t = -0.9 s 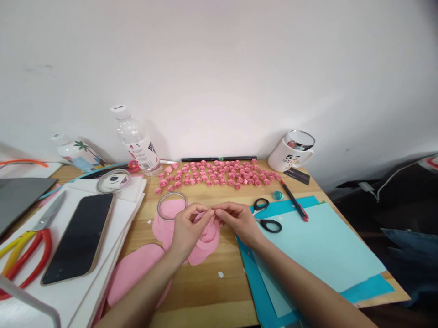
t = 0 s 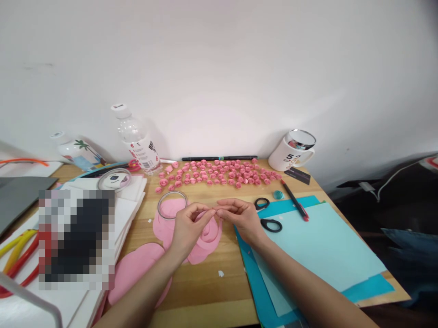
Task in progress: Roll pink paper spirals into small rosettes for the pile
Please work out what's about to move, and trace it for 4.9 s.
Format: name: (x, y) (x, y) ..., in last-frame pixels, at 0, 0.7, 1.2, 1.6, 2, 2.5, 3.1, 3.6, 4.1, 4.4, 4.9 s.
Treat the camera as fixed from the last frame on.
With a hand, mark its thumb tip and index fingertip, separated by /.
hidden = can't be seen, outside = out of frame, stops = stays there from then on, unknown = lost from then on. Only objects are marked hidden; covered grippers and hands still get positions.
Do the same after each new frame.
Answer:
pink paper spiral: (211, 226) (211, 226) (212, 225) (211, 225) (210, 225) (212, 227) (213, 239) (209, 255) (212, 234) (216, 230) (219, 228)
left hand: (215, 212)/(212, 213) (216, 211)/(213, 214) (215, 211)/(215, 213) (211, 208)/(212, 211) (211, 209)/(212, 211) (214, 211)/(215, 215) (221, 221)/(219, 233) (224, 237)/(223, 243) (215, 212)/(216, 220) (218, 215)/(221, 213) (219, 212)/(220, 222)
right hand: (218, 213)/(218, 203) (218, 215)/(220, 204) (219, 214)/(222, 204) (219, 212)/(220, 200) (222, 207)/(221, 199) (219, 216)/(223, 200) (214, 237)/(222, 215) (210, 252)/(224, 228) (215, 219)/(214, 214) (220, 213)/(215, 209) (222, 209)/(219, 206)

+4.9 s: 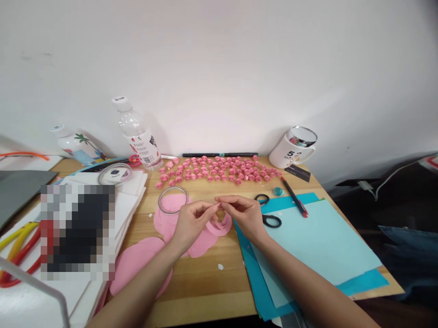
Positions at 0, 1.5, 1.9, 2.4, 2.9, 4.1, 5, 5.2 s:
left hand: (219, 207)/(220, 216) (214, 203)/(215, 208) (219, 208)/(222, 215) (222, 209)/(224, 217) (220, 206)/(222, 211) (216, 204)/(218, 210) stops
right hand: (222, 204)/(219, 201) (223, 201)/(221, 197) (224, 203)/(223, 200) (235, 200)/(234, 198) (234, 198)/(232, 195) (226, 202)/(224, 198) stops

